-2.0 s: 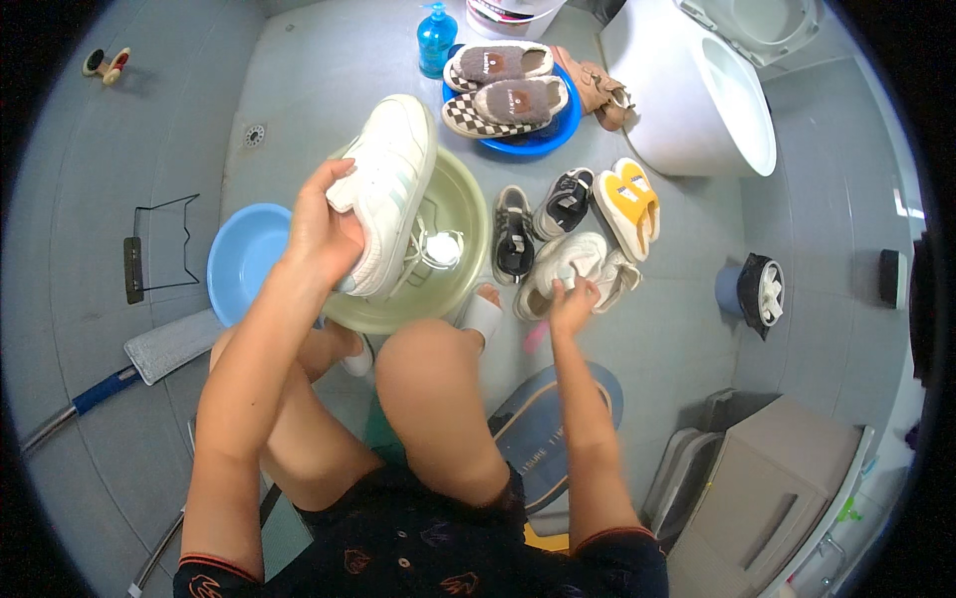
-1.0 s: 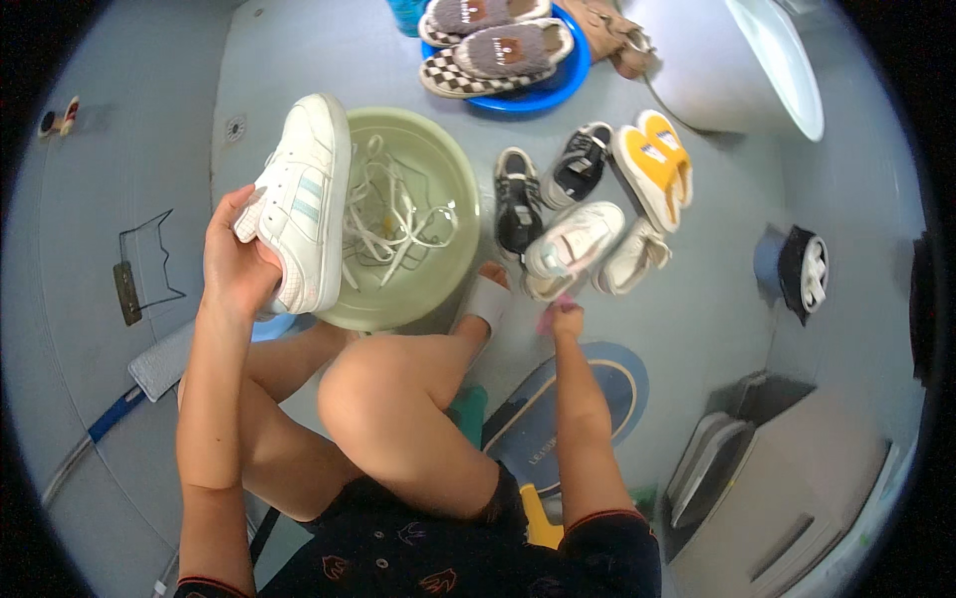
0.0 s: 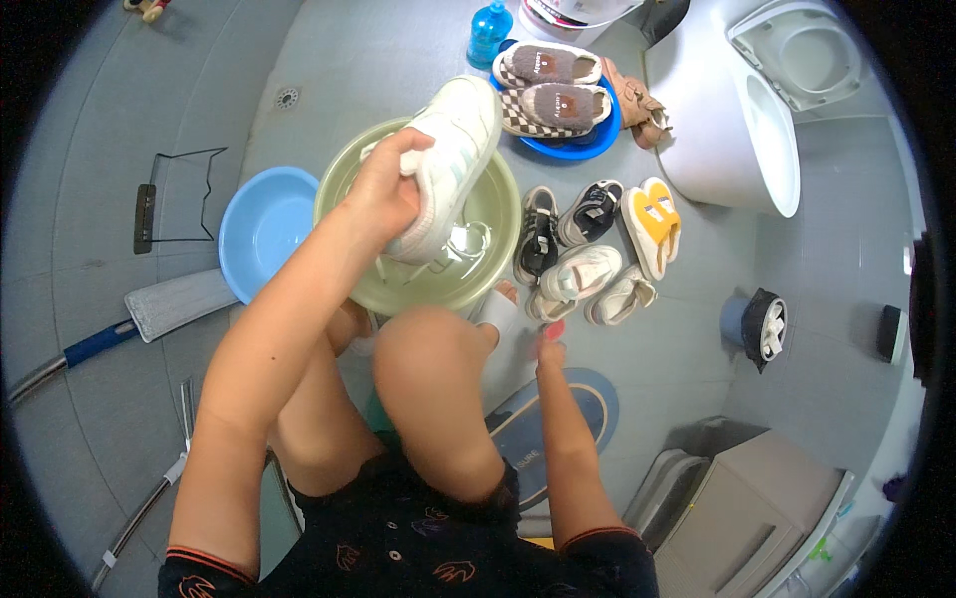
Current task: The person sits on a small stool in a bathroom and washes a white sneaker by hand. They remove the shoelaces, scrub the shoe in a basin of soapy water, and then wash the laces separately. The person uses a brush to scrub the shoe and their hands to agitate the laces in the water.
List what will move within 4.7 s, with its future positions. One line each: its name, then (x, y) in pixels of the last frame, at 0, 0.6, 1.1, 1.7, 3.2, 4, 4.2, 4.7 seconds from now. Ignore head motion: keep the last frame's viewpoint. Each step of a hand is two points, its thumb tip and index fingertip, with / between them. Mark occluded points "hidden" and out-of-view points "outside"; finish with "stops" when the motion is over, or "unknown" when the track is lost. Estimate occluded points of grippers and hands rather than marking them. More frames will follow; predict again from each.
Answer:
white sneaker with pale blue stripes: (447, 161) (562, 188) (548, 187) (521, 207) stops
pink scrub brush: (550, 332) (528, 330) stops
green plastic basin: (420, 218) (420, 218) (420, 218) (414, 215) (406, 175) stops
bunch of white shoelaces: (438, 254) (438, 254) (438, 254) (438, 254) (438, 254) (372, 171) (404, 188) (398, 188)
left hand: (426, 134)/(444, 137) (552, 174)/(564, 182) (593, 198)/(572, 191) (281, 134)/(283, 130) (316, 189)/(307, 189) (316, 190)/(304, 185) stops
right hand: (542, 335)/(550, 340) (501, 278)/(565, 237) (533, 248)/(574, 225) (507, 209)/(517, 185) (496, 151)/(509, 145) (397, 221)/(395, 206) (441, 205)/(449, 197) (436, 212)/(434, 201)

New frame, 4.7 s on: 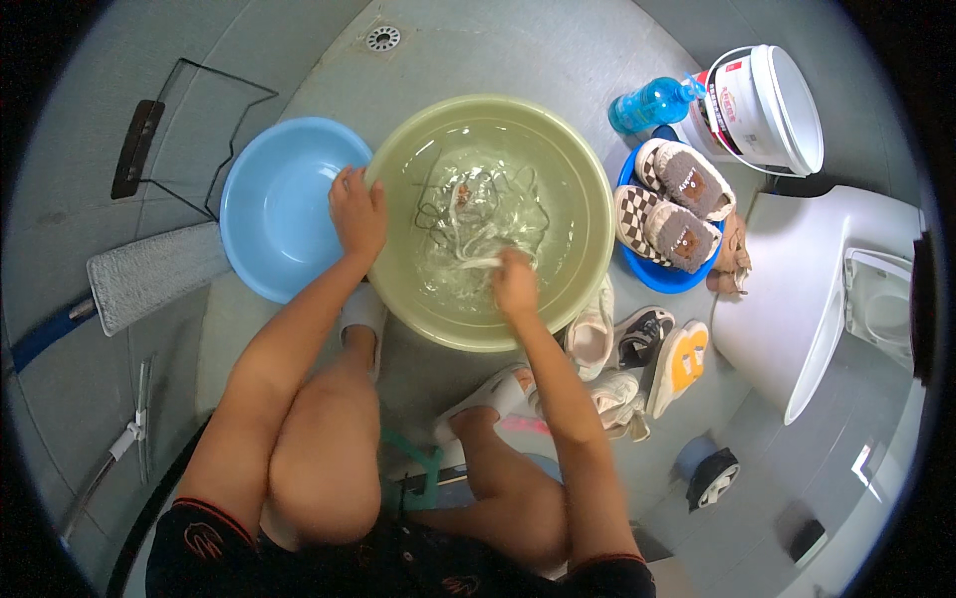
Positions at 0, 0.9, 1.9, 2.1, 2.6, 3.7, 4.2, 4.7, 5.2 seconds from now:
bunch of white shoelaces: (485, 254) (498, 239) (500, 245) (519, 242) (499, 271) (477, 231) (487, 258) (486, 255) (470, 244)
blue pump soap bottle: (651, 105) (651, 105) (651, 105) (651, 105) (651, 105) (652, 108) (612, 104) (591, 102) (591, 102)
left hand: (377, 185)/(361, 169) (497, 195)/(530, 208) (477, 208)/(497, 220) (441, 213)/(459, 220) (476, 224)/(506, 234) (468, 200)/(495, 222) (491, 231)/(521, 246) (493, 228)/(524, 242) (475, 217)/(508, 231)
right hand: (498, 272)/(502, 257) (486, 253)/(504, 223) (506, 229)/(508, 221) (508, 255)/(519, 231) (517, 260)/(501, 229) (687, 94)/(704, 76) (661, 112)/(649, 100) (645, 85)/(625, 100) (635, 77)/(622, 96)

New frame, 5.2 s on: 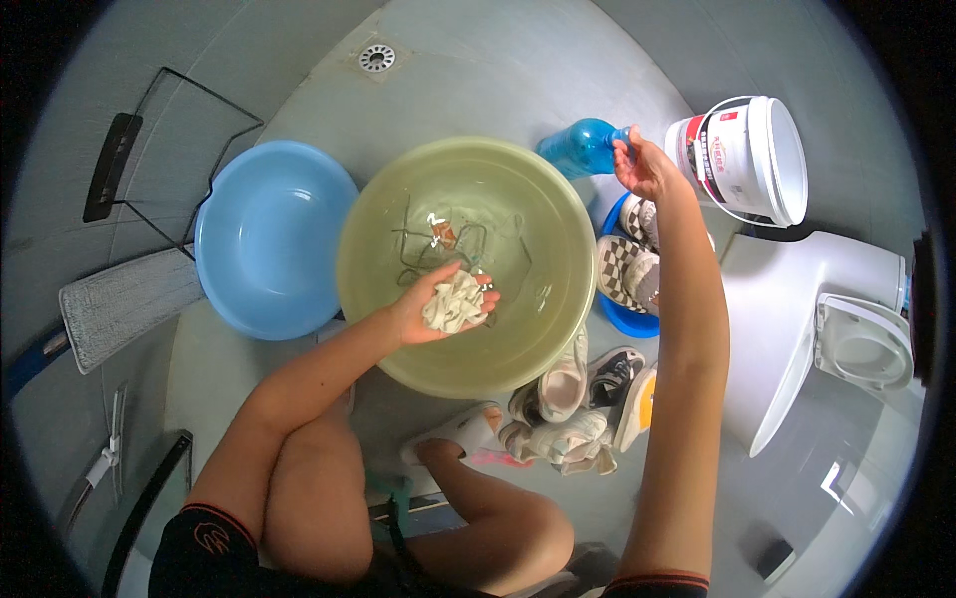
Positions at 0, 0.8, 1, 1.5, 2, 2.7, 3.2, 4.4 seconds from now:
bunch of white shoelaces: (454, 300) (470, 303) (488, 283) (573, 320) (438, 353) (485, 317) (515, 294) (557, 322)
left hand: (456, 263)/(489, 279) (470, 272)/(498, 272) (470, 268)/(495, 267) (587, 299)/(597, 283) (469, 306)/(498, 261) (555, 310)/(568, 272) (543, 259)/(542, 239) (558, 316)/(571, 293)
right hand: (630, 125)/(615, 144) (476, 266)/(492, 245) (466, 298)/(479, 270) (610, 286)/(614, 244) (452, 398)/(498, 331) (587, 346)/(608, 297) (529, 349)/(555, 299) (581, 319)/(597, 271)

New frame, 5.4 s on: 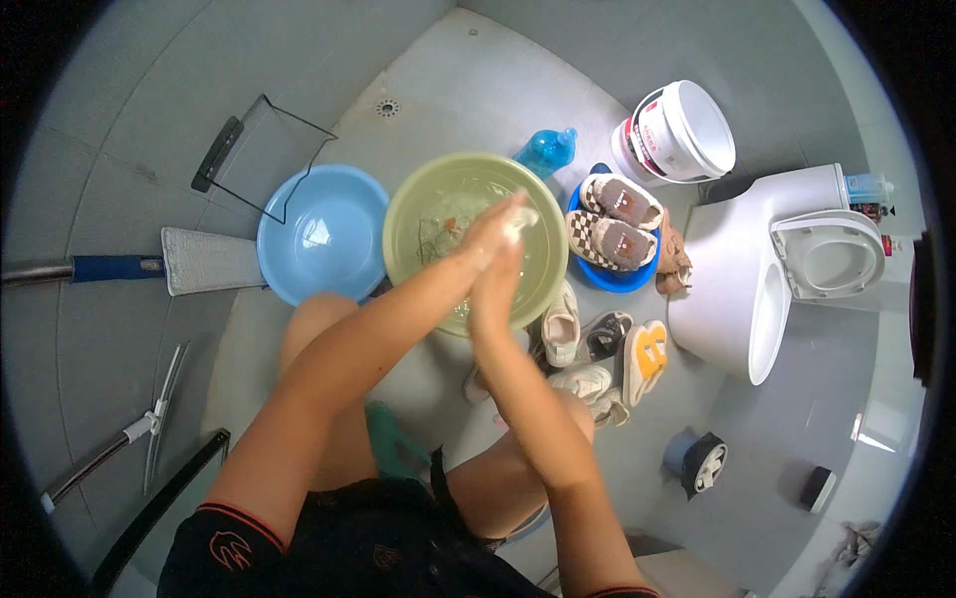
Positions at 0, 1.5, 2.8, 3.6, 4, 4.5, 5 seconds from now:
bunch of white shoelaces: (518, 223) (562, 229) hidden hidden (516, 223) (499, 223) (503, 224)
left hand: (519, 207)/(528, 205) (510, 204)/(516, 207) (503, 199)/(512, 197) (521, 233)/(532, 225) (509, 195)/(522, 192) (494, 186)/(505, 199) (512, 201)/(522, 227)
right hand: (518, 233)/(517, 222) (573, 194)/(562, 209) (508, 223)/(514, 203) (535, 222)/(535, 205) (560, 218)/(552, 196) (512, 219)/(517, 205) (513, 205)/(508, 229)

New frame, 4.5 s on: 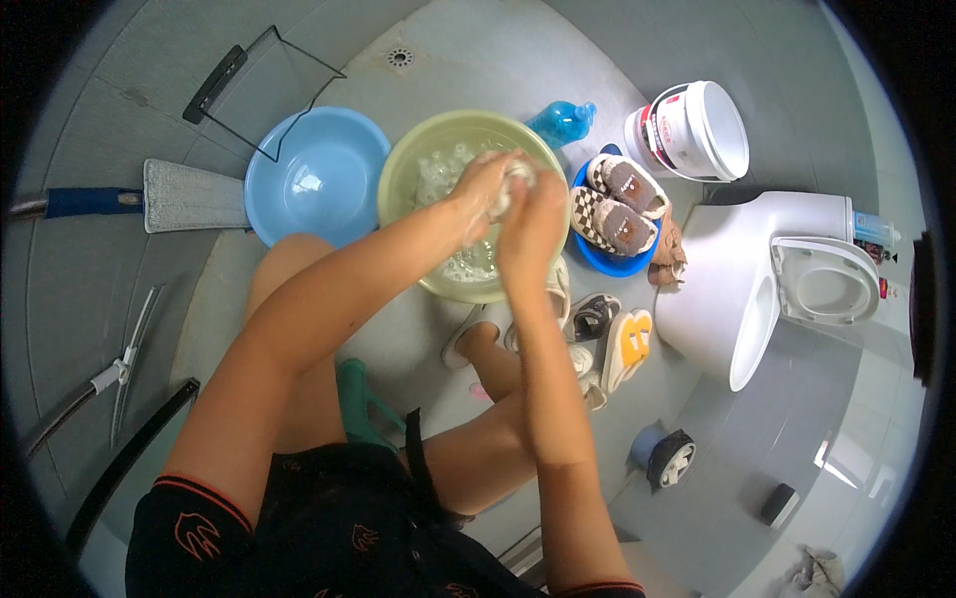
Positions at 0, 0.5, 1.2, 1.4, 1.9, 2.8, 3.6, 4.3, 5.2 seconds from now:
bunch of white shoelaces: (512, 185) (516, 187) (520, 190) (522, 190) (544, 188) hidden hidden (548, 193) (531, 201)
left hand: (511, 147)/(520, 163) (529, 165)/(534, 195) (525, 169)/(537, 194) (523, 143)/(537, 162) (536, 143)/(542, 148) (539, 169)/(558, 178) (556, 187)/(572, 180) (557, 183)/(572, 178) (514, 143)/(532, 156)
right hand: (529, 183)/(536, 170) (531, 169)/(521, 193) (540, 179)/(529, 184) (559, 193)/(557, 174) (581, 180)/(575, 174) (544, 175)/(554, 156) (563, 194)/(571, 177) (554, 198)/(563, 179) (522, 189)/(518, 178)

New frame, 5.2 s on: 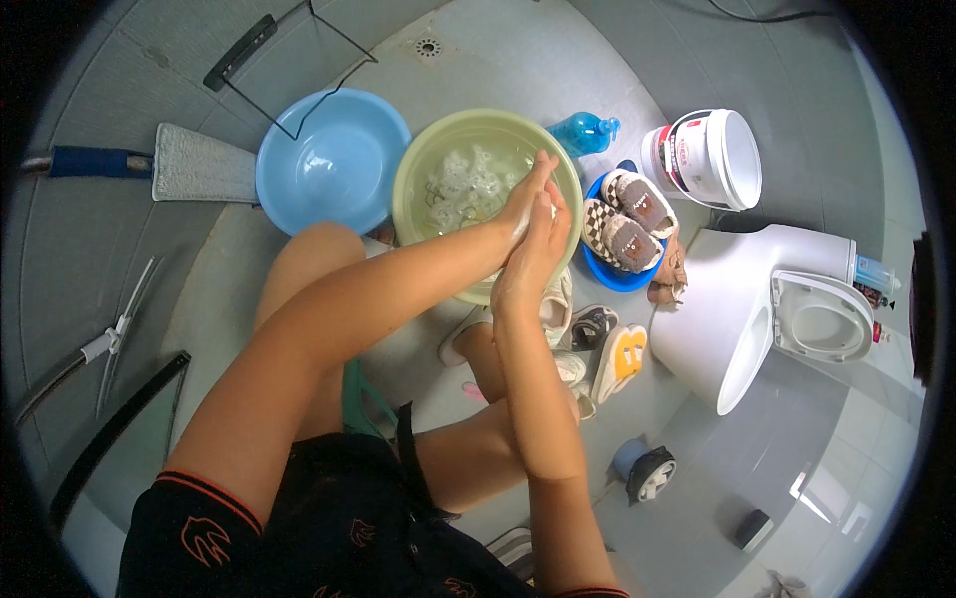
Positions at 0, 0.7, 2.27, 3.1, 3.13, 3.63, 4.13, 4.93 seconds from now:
bunch of white shoelaces: (551, 209) (603, 212) (496, 239) (510, 239) (502, 237) hidden hidden (506, 233)
left hand: (541, 149)/(555, 163) (526, 133)/(557, 156) (491, 114)/(513, 137) (527, 137)/(541, 161) (527, 137)/(541, 161) (529, 136)/(544, 158) (530, 131)/(545, 156) (528, 121)/(545, 144)
right hand: (546, 197)/(541, 184) (637, 192)/(623, 176) (488, 247)/(494, 237) (495, 246)/(504, 237) (494, 247)/(502, 238) (497, 246)/(504, 238) (497, 243)/(504, 237) (482, 246)/(477, 239)

